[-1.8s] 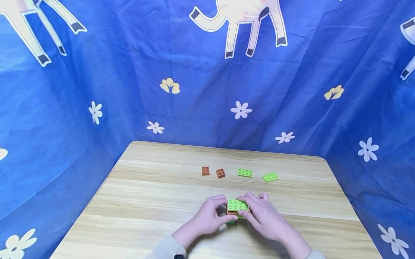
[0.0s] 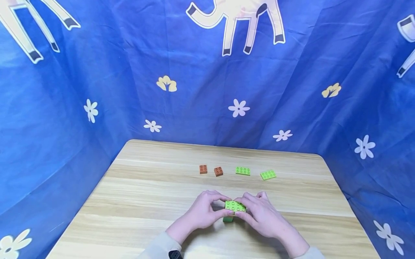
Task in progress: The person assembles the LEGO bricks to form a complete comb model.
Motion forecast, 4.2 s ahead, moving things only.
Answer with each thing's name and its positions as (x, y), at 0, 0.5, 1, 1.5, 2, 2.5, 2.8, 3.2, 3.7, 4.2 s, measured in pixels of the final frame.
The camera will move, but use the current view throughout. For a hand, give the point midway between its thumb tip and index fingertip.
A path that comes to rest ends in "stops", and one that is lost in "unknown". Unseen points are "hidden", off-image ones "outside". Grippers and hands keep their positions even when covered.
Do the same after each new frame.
left hand: (222, 208) (223, 209) (223, 209) (222, 208) (222, 208) (211, 184) (207, 177) (209, 172) stops

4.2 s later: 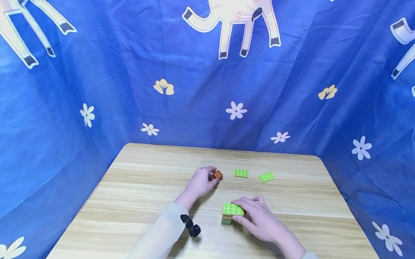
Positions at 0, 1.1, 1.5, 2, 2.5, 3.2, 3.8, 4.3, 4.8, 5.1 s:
brown 2x2 LEGO brick: (218, 175) (215, 178) (218, 182) (222, 194) (226, 204) (227, 206) stops
left hand: (207, 175) (207, 179) (210, 183) (215, 195) (219, 205) (222, 208) stops

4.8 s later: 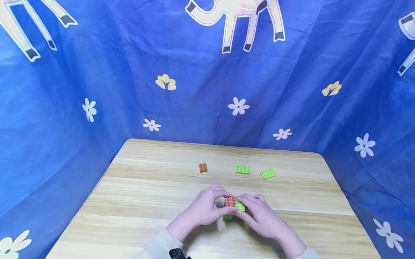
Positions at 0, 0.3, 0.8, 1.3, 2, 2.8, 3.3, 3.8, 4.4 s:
right hand: (222, 209) (222, 209) (222, 209) (222, 209) (222, 208) (241, 189) (255, 176) (260, 173) (258, 174)

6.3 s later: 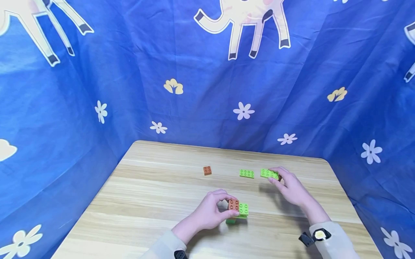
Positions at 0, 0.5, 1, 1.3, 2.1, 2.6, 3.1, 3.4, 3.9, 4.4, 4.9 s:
lime green 2x4 LEGO plate: (270, 174) (262, 177) (256, 182) (250, 187) (240, 199) stops
right hand: (258, 175) (251, 179) (244, 183) (239, 188) (228, 202) (228, 204) stops

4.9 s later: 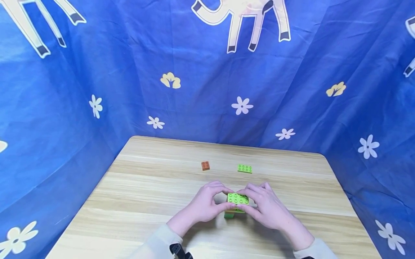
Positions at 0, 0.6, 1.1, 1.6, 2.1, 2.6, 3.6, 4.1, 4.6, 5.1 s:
left hand: (225, 201) (225, 201) (225, 201) (225, 201) (224, 201) (206, 173) (195, 163) (197, 166) (194, 163) (194, 162)

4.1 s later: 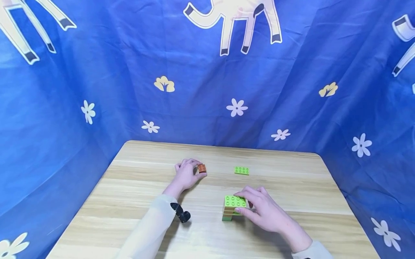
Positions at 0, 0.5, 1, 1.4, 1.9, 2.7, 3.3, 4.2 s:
brown 2x2 LEGO brick: (202, 168) (199, 166) (199, 166) (203, 167) (215, 175) (227, 194) (230, 198) (231, 198)
left hand: (193, 169) (190, 166) (191, 166) (195, 167) (208, 176) (220, 197) (223, 201) (225, 203)

